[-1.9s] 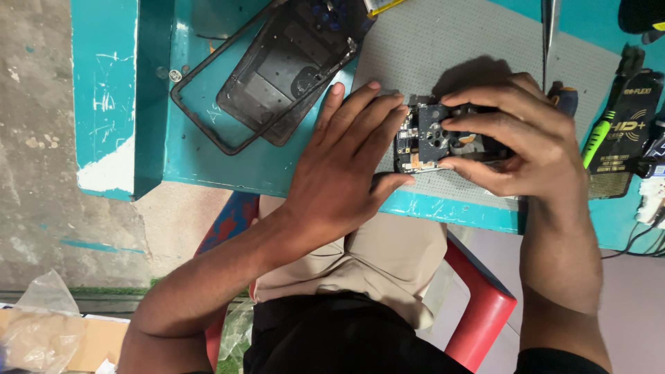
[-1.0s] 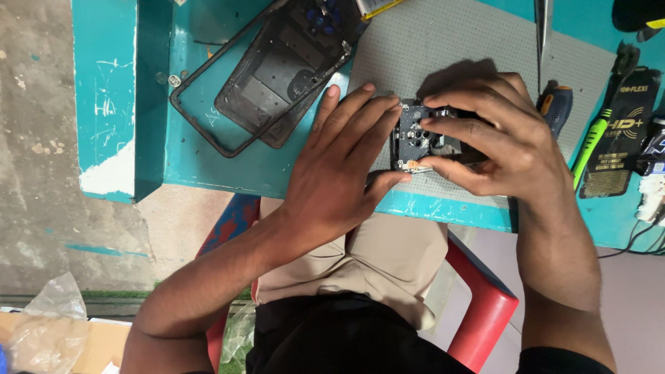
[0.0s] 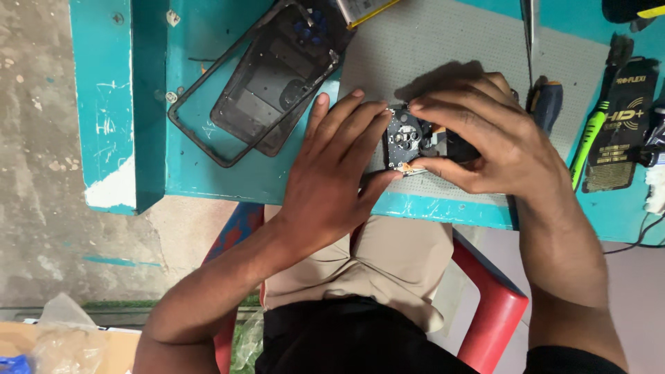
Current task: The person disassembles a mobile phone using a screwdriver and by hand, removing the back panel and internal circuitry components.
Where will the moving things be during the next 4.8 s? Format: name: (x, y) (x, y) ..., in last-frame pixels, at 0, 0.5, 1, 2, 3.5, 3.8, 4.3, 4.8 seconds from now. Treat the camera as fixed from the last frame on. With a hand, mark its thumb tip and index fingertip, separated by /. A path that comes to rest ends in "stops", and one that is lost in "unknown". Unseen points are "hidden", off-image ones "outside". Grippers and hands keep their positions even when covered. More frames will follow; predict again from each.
black motherboard cover plate: (404, 138) (407, 140) (410, 140) (409, 142) (431, 132) (501, 135) (509, 109) (502, 110)
right hand: (413, 169)/(418, 110) (414, 169)/(426, 116) (415, 168)/(433, 112) (420, 172)/(424, 119) (437, 161)/(445, 121) (509, 168)/(499, 116) (550, 128)/(519, 96) (541, 124)/(508, 95)

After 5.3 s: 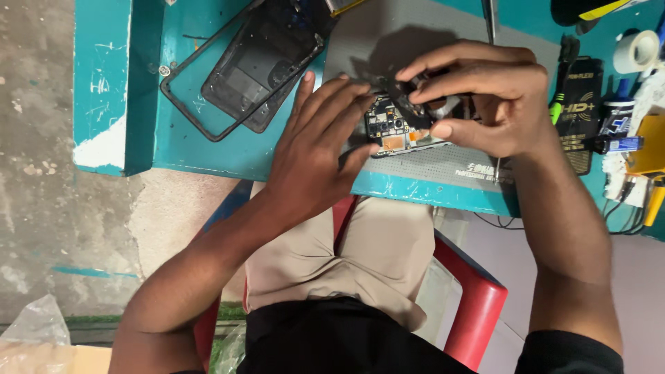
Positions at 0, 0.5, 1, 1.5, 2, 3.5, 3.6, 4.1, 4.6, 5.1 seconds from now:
black motherboard cover plate: (414, 104) (436, 88) (413, 108) (395, 120) (388, 122) (384, 122) stops
right hand: (432, 128)/(424, 93) (448, 118)/(453, 80) (431, 135)/(438, 105) (410, 148)/(423, 119) (401, 150)/(413, 120) (396, 149)/(411, 121) (396, 151)/(410, 122) (393, 150)/(406, 120) (395, 149)/(399, 126) (395, 150)/(399, 126)

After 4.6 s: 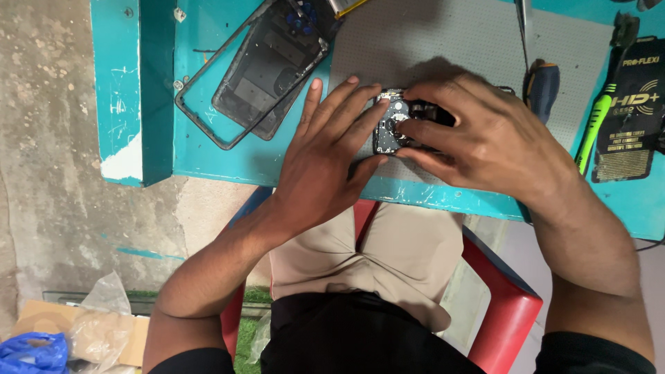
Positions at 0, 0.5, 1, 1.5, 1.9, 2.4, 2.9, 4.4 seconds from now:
opened phone body with orange flex cables: (434, 122) (434, 122) (434, 120) (435, 119) (438, 120) (439, 121) (433, 117) (448, 139)
left hand: (384, 161)/(383, 103) (384, 160)/(388, 107) (386, 159)/(385, 108) (395, 165)/(386, 108) (397, 158)/(386, 108) (396, 157)/(386, 105) (395, 156)/(386, 105) (395, 151)/(403, 97)
right hand: (407, 154)/(411, 130) (407, 155)/(412, 130) (409, 157)/(417, 135) (417, 147)/(415, 122) (412, 148)/(414, 92) (409, 148)/(408, 99) (410, 142)/(411, 104) (454, 116)/(424, 95)

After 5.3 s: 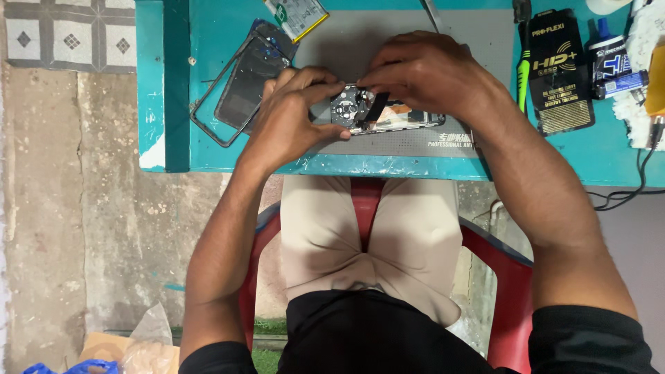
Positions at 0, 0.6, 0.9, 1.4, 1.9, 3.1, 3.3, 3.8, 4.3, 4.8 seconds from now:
black motherboard cover plate: (352, 106) (352, 110) (348, 110) (349, 110) (348, 110) (348, 111) (349, 111) (350, 111) (349, 114) (357, 124)
opened phone body with orange flex cables: (391, 109) (390, 112) (389, 112) (385, 110) (383, 108) (377, 109) (377, 110) (378, 109) (377, 112) (390, 126)
left hand: (346, 142)/(341, 88) (348, 143)/(344, 92) (350, 143)/(344, 91) (351, 142)/(343, 92) (352, 143)/(343, 91) (345, 140)/(344, 90) (345, 137)/(344, 89) (348, 137)/(346, 92) (349, 137)/(345, 99) (349, 131)/(346, 106)
right hand: (386, 97)/(363, 83) (370, 100)/(358, 88) (371, 129)/(362, 114) (374, 124)/(365, 114) (372, 122)/(366, 112) (373, 124)/(363, 107) (374, 123)/(364, 108) (376, 121)/(367, 110) (387, 120)/(371, 117) (373, 131)/(359, 124)

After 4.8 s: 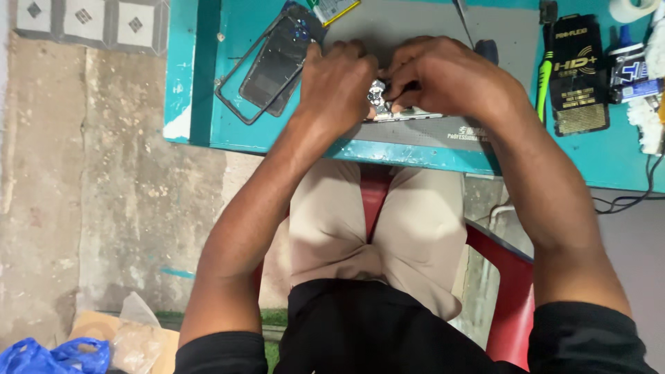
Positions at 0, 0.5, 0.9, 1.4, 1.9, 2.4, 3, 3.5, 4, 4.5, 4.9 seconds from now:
black motherboard cover plate: (379, 96) (378, 97) (379, 91) (382, 89) (379, 98) (378, 108) (378, 109) (378, 111) (379, 113) (386, 108) (416, 97)
opened phone body with orange flex cables: (409, 101) (413, 105) (416, 105) (416, 94) (406, 90) (400, 94) (402, 102) (400, 103) (398, 104) (389, 101) (390, 106)
left hand: (367, 104)/(368, 77) (373, 121)/(373, 79) (374, 120)/(372, 78) (378, 115)/(374, 74) (376, 121)/(364, 80) (372, 128)/(363, 90) (375, 135)/(368, 99) (374, 135)/(368, 98) (375, 135)/(367, 95) (364, 119)/(359, 90) (359, 124)/(360, 92)
right hand: (397, 103)/(384, 94) (388, 105)/(388, 65) (397, 99)/(393, 71) (401, 89)/(397, 67) (392, 97)/(393, 76) (388, 102)/(393, 88) (389, 103)/(391, 86) (389, 106)/(382, 89) (392, 133)/(382, 92) (402, 129)/(387, 89) (437, 118)/(417, 83)

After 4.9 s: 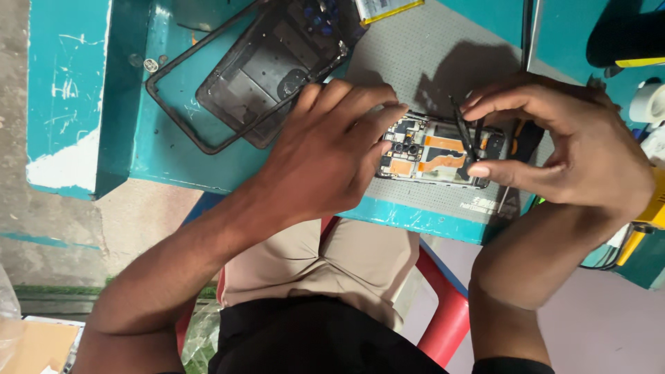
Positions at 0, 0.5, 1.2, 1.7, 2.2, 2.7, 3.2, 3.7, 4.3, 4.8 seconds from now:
black motherboard cover plate: (464, 132) (481, 153) (458, 105) (469, 79) (469, 58) (454, 50) (462, 47) (456, 51) (462, 59) (408, 97)
left hand: (378, 149)/(399, 108) (380, 156)/(395, 115) (380, 152)/(398, 113) (386, 147)/(402, 111) (388, 149)/(403, 112) (390, 148)/(402, 112) (389, 145)/(404, 108) (383, 137)/(405, 106) (389, 119)/(402, 80) (366, 112)/(396, 88)
right hand: (481, 175)/(476, 113) (507, 190)/(481, 127) (472, 146)/(464, 73) (463, 114)/(472, 40) (470, 74)/(483, 51) (487, 54)/(487, 37) (492, 49)/(488, 35) (508, 52)/(487, 33) (502, 61)/(474, 42) (472, 95)/(476, 72)

